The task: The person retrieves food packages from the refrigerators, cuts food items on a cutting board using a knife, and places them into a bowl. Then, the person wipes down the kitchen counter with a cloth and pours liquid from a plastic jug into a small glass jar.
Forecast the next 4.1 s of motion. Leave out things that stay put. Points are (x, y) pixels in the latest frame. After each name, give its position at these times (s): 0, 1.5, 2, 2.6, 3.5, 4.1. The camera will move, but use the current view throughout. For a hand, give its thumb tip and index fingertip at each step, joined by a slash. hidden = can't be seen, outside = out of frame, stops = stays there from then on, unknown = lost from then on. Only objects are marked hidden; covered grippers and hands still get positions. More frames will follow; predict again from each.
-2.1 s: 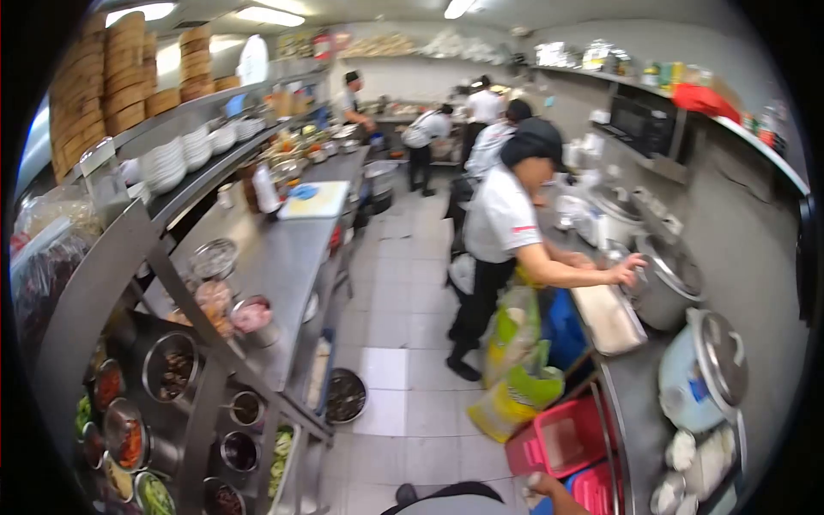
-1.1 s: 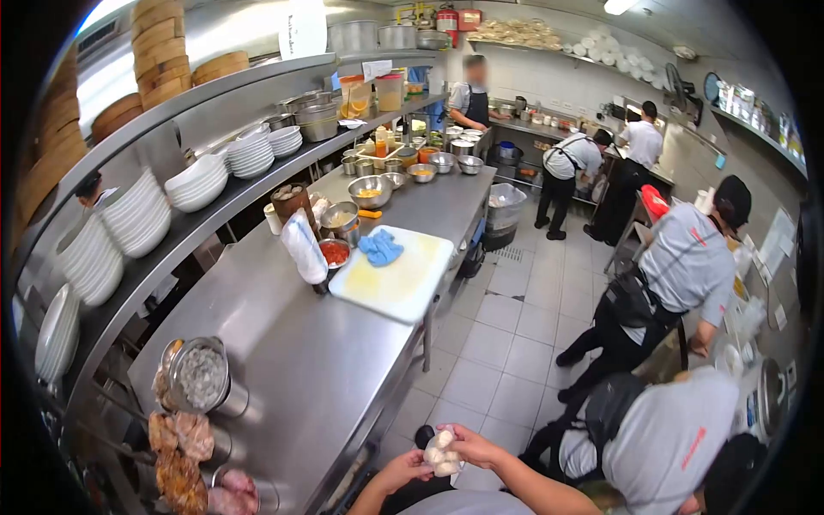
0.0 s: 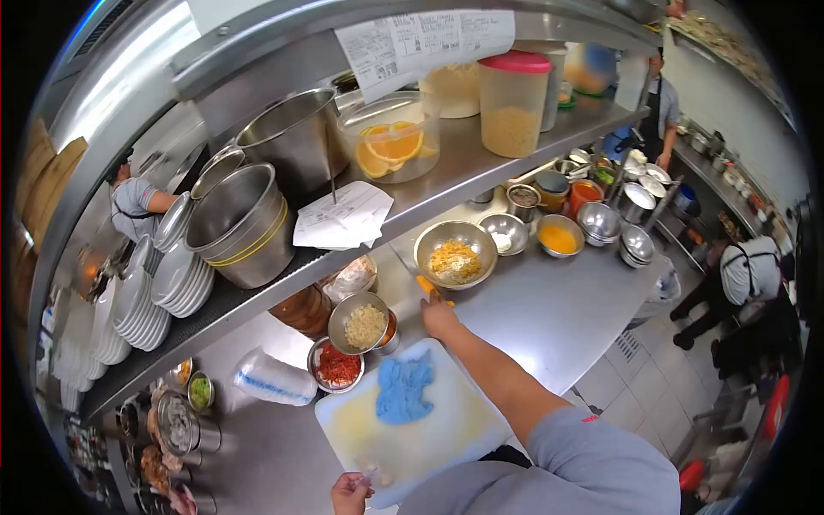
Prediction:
small clear plastic food bag: (376, 476) (474, 378) (475, 381) (480, 376) (531, 262) (498, 232)
orange-handled knife: (418, 277) (463, 388) (500, 427) (496, 357) (518, 359) (518, 359)
left hand: (365, 477)/(362, 476) (462, 393)/(457, 389) (447, 386)/(444, 383) (477, 378)/(466, 369) (536, 289)/(528, 285) (482, 352)/(478, 352)
right hand: (427, 311)/(424, 300) (491, 427)/(487, 400) (537, 466)/(533, 440) (523, 380)/(520, 361) (533, 249)/(523, 253) (499, 226)/(502, 220)

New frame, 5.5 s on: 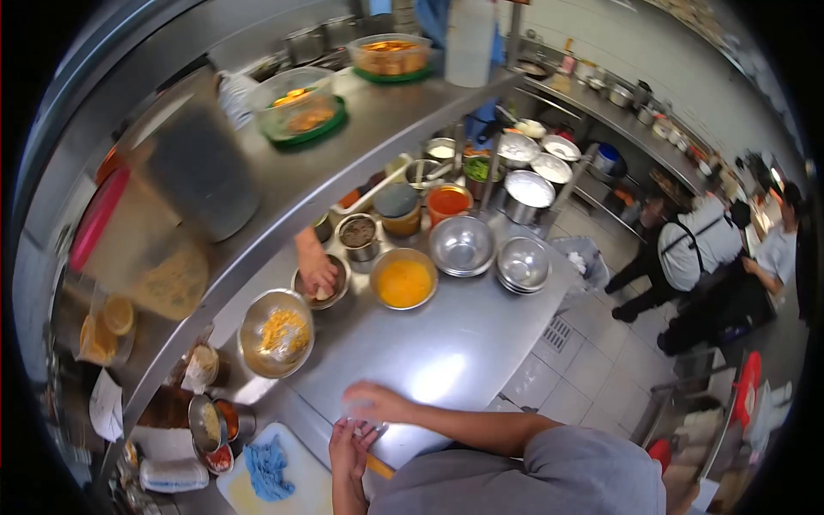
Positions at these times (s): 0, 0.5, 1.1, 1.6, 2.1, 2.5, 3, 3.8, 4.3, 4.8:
small clear plastic food bag: (359, 420) (465, 419) (561, 403) (594, 298) (581, 288) hidden hidden hidden hidden hidden
small steel bowl: (322, 282) (322, 282) (341, 300) (430, 272) (460, 245) stops
large steel mixing bowl: (276, 333) (276, 333) (276, 333) (276, 333) (276, 333) (276, 333) (276, 333) (284, 317) (238, 330) (237, 360)
left hand: (349, 421)/(348, 412) (399, 372)/(399, 365) (371, 324)/(359, 310) (478, 314)/(470, 300) (496, 285)/(487, 279) (473, 402)/(469, 397) outside unknown
right hand: (356, 406)/(347, 393) (488, 384)/(482, 376) (566, 386)/(561, 388) (587, 312)/(590, 310) (585, 301)/(587, 297) (572, 377)/(571, 380) (410, 406)/(401, 393) (305, 294)/(309, 280) (244, 292)/(240, 281) (258, 337)/(254, 333)

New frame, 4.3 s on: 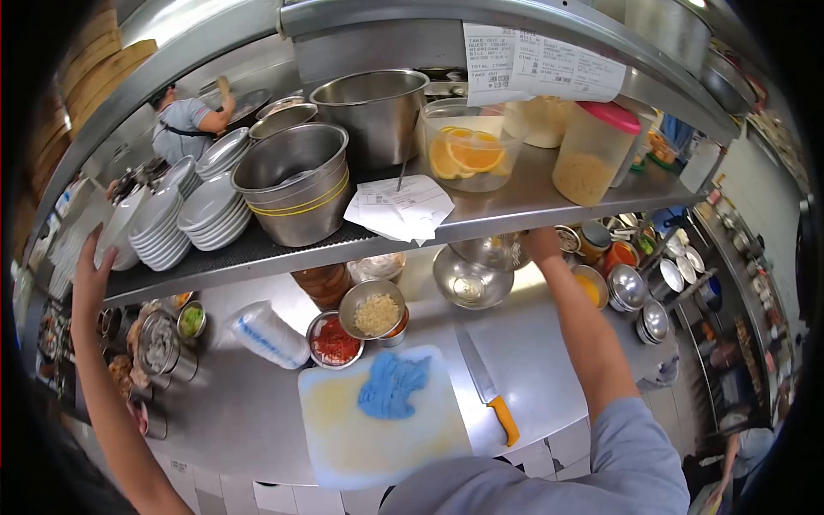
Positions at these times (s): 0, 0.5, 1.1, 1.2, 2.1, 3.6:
large steel mixing bowl: (492, 248) (472, 270) (473, 272) (450, 263) stops
small white dish: (120, 232) (124, 228) (82, 266) (88, 314) (526, 307) (481, 361)
blue cloth: (393, 385) (393, 385) (393, 385) (393, 385) (393, 385) (372, 398)
left hand: (107, 244)/(99, 225) (109, 246)/(108, 235) (76, 309)/(66, 299) (86, 358)/(74, 347) (514, 332)/(517, 327) outside
right hand: (525, 224)/(523, 215) (514, 262)/(512, 257) (497, 294)/(497, 289) (487, 298)/(487, 290) (581, 384)/(576, 382) (367, 414)/(364, 397)

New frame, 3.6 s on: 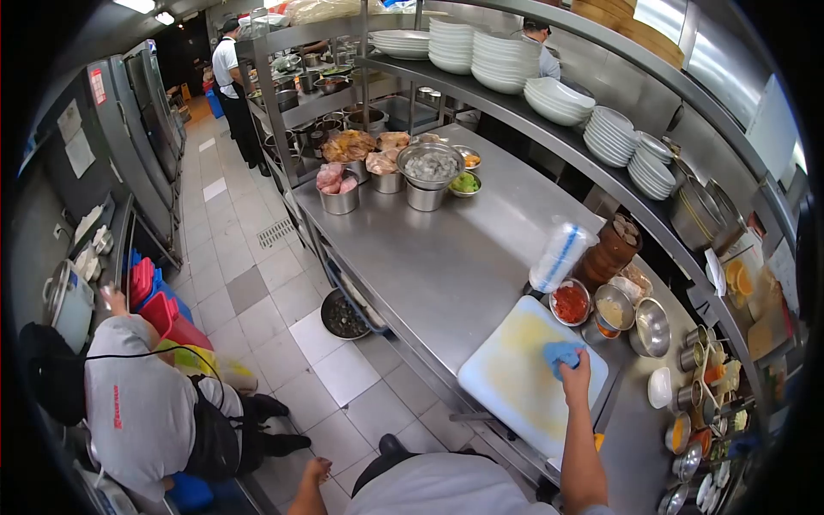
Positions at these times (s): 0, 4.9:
blue cloth: (563, 357) (500, 297)
left hand: (333, 459)/(330, 460) (254, 29)/(240, 28)
right hand: (560, 361)/(569, 349) (445, 409)/(445, 419)

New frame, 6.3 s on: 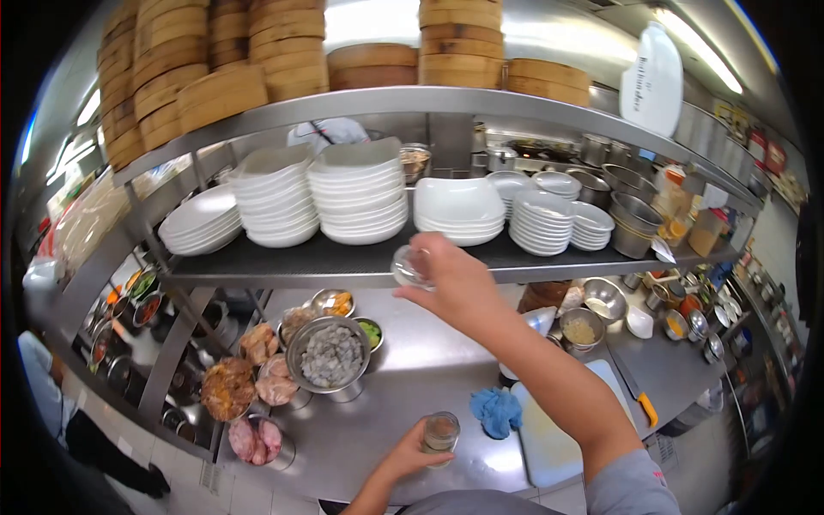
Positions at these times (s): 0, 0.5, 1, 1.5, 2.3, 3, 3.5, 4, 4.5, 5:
small glass jar: (439, 434) (452, 435) stops
silver jar lid: (412, 267) (399, 249) stops
white plastic jug: (651, 81) (651, 81) (661, 86) (640, 100) (636, 81) (703, 134) (651, 393) (591, 418) (588, 425) (582, 415)
white jug cap: hidden (689, 42) hidden hidden hidden hidden (683, 339) (663, 357) (640, 374) (571, 422)
left hand: (452, 456)/(447, 424) (463, 447)/(460, 432) (428, 462)/(419, 449) outside outside (430, 487)/(428, 477) (648, 400)/(644, 345) (632, 386)/(651, 356) (624, 391)/(621, 365) (573, 418)/(572, 408)
right hand: (407, 295)/(413, 254) (486, 224)/(490, 195) (681, 62)/(689, 65) (659, 53)/(661, 55) (661, 51)/(660, 58) (742, 89)/(740, 88) (680, 377)/(687, 371) (599, 417)/(605, 413) (596, 415)/(600, 412) (602, 411)/(602, 409)

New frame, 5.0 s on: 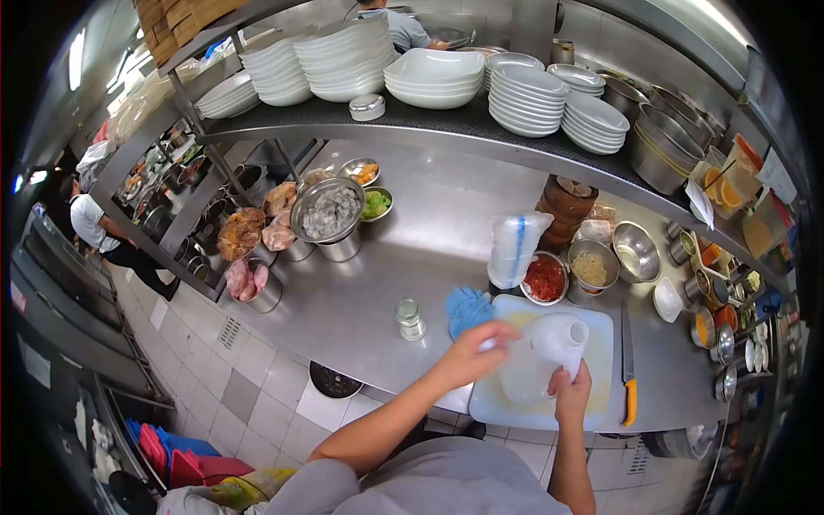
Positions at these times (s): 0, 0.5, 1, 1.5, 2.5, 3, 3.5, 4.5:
small glass jar: (409, 318) (412, 312) (413, 376) (400, 407) (390, 422) (389, 424) (392, 423) outside
white plastic jug: (541, 358) (535, 363) (490, 371) (472, 395) (462, 406) (462, 408) (464, 406) (566, 376)
left hand: (507, 346)/(512, 335) (426, 326)/(408, 297) (424, 388)/(404, 360) (409, 415)/(390, 392) (396, 431)/(379, 410) (394, 433)/(377, 414) (399, 432)/(381, 410) outside/(526, 497)
right hand: (557, 364)/(561, 362) (543, 361)/(557, 363) (466, 389)/(491, 374) (438, 423)/(461, 405) (425, 433)/(444, 418) (425, 436)/(443, 420) (429, 435)/(448, 418) (592, 373)/(589, 373)

